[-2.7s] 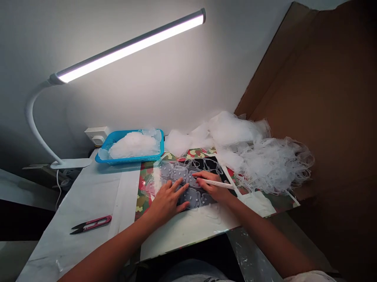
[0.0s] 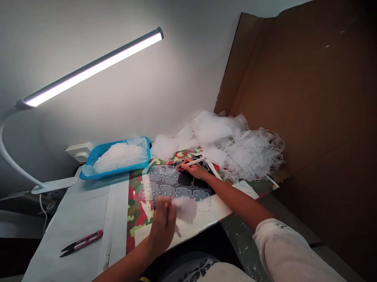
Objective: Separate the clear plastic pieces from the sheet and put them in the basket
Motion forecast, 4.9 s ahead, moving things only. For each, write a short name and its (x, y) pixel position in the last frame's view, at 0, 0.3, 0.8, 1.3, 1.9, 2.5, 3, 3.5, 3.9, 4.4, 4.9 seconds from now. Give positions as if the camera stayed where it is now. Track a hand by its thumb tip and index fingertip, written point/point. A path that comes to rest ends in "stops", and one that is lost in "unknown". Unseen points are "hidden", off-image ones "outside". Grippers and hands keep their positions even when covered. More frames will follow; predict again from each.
white pen-shaped craft knife: (194, 162) (209, 167) (211, 195) (218, 187) (194, 180) (183, 186) (184, 190) (206, 167) (194, 168) (184, 160) (189, 159)
bunch of clear dotted plastic pieces: hidden (170, 193) (169, 191) (180, 189) hidden hidden hidden hidden (172, 183) (171, 183) (160, 184)
right hand: (182, 164)/(185, 167) (195, 165)/(196, 170) (190, 194)/(191, 201) (201, 184)/(203, 190) (179, 183)/(181, 186) (173, 190)/(173, 191) (172, 192)/(171, 194) (191, 164)/(195, 169) (178, 175)/(183, 177) (173, 170)/(178, 171) (178, 166)/(182, 169)

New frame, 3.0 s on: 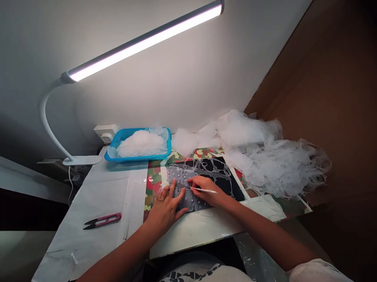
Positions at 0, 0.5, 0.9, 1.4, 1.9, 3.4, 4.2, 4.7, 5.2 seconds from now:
white pen-shaped craft knife: (203, 190) (232, 171) (219, 170) (208, 158) (212, 158) (193, 181) (228, 164) (223, 172) (219, 181)
bunch of clear dotted plastic pieces: hidden hidden (190, 180) (189, 180) (181, 179) hidden hidden (177, 197) (174, 197)
left hand: (185, 208)/(184, 190) (187, 203)/(184, 190) (192, 177)/(189, 178) (189, 178)/(190, 177) (179, 177)/(178, 179) (174, 199)/(177, 185) (175, 195)/(178, 187) (189, 179)/(190, 181) (180, 172)/(187, 183)
right hand: (190, 190)/(189, 191) (215, 164)/(218, 170) (201, 174)/(205, 177) (195, 167)/(200, 169) (199, 163)/(202, 167) (181, 182)/(183, 185) (211, 160)/(212, 165) (205, 169)/(208, 175) (198, 182)/(200, 186)

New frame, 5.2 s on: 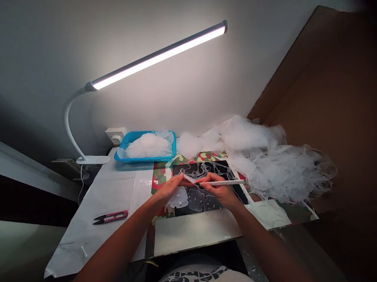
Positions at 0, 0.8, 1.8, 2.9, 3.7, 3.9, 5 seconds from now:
white pen-shaped craft knife: (223, 183) (219, 188) (218, 188) (205, 166) (214, 189) (214, 190) (241, 210)
bunch of clear dotted plastic pieces: (178, 197) (176, 196) (178, 195) (177, 174) (184, 190) (184, 189) hidden
left hand: (185, 173)/(192, 184) (184, 173)/(187, 180) (188, 178)/(186, 183) (172, 176)/(169, 177) (182, 176)/(179, 181) (184, 178)/(180, 183) unknown
right hand: (203, 183)/(204, 187) (200, 191)/(204, 194) (198, 190)/(200, 194) (194, 168)/(199, 171) (193, 178)/(191, 174) (195, 177)/(192, 173) (229, 190)/(225, 187)

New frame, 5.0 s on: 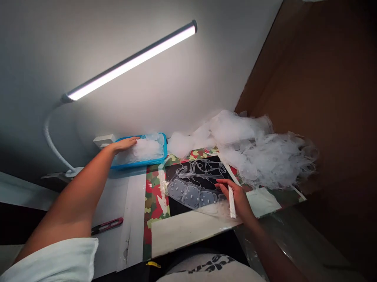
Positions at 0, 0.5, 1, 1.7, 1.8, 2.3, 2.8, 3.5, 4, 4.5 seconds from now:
white pen-shaped craft knife: (232, 201) (217, 173) (235, 167) (230, 199) (231, 200) (228, 214) (259, 192) (234, 172) (222, 189) (218, 192)
clear pre-cut plastic sheet: (196, 185) (200, 185) (196, 177) stops
small stack of clear dotted plastic pieces: hidden hidden (213, 188) (213, 188) (213, 188) (213, 188) (223, 180) (211, 188) hidden hidden
right hand: (219, 184)/(216, 181) (215, 168)/(215, 168) (223, 158)/(217, 158) (216, 199)/(216, 203) (215, 199)/(216, 203) (216, 196)/(211, 195) (233, 184)/(236, 190) (221, 174)/(226, 178) (208, 190)/(212, 193) (206, 192)/(208, 195)

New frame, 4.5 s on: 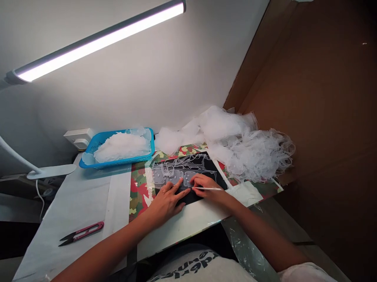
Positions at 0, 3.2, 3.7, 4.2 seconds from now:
white pen-shaped craft knife: (207, 189) hidden hidden (265, 173)
small stack of clear dotted plastic pieces: hidden (171, 192) (153, 176) (145, 146)
left hand: (183, 202)/(190, 190) (169, 180)/(165, 182) (150, 163)/(146, 165) (151, 148)/(152, 146)

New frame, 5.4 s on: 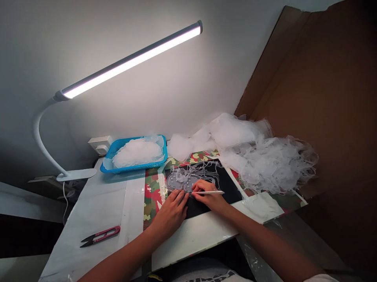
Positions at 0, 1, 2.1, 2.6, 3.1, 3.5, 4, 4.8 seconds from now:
white pen-shaped craft knife: (208, 193) (237, 187) (209, 171) (219, 169) (234, 173) (240, 184) (244, 196) (214, 187)
clear pre-cut plastic sheet: (191, 177) (191, 180) (193, 181) (199, 178) (203, 179) (202, 174) stops
clear dotted plastic piece: (190, 184) (205, 180) (190, 189) (171, 193) (176, 191) (181, 193) (196, 195) hidden
left hand: (186, 207)/(191, 195) (185, 207)/(191, 197) (188, 192)/(189, 196) (163, 193)/(158, 193) (170, 181)/(172, 182) (178, 184)/(178, 184) (192, 199)/(188, 185) (197, 210)/(201, 194)
right hand: (194, 193)/(196, 196) (218, 179)/(219, 184) (199, 176)/(203, 179) (210, 173)/(214, 175) (219, 172)/(222, 176) (214, 183)/(217, 188) (218, 190)/(219, 195) (200, 189)/(203, 191)

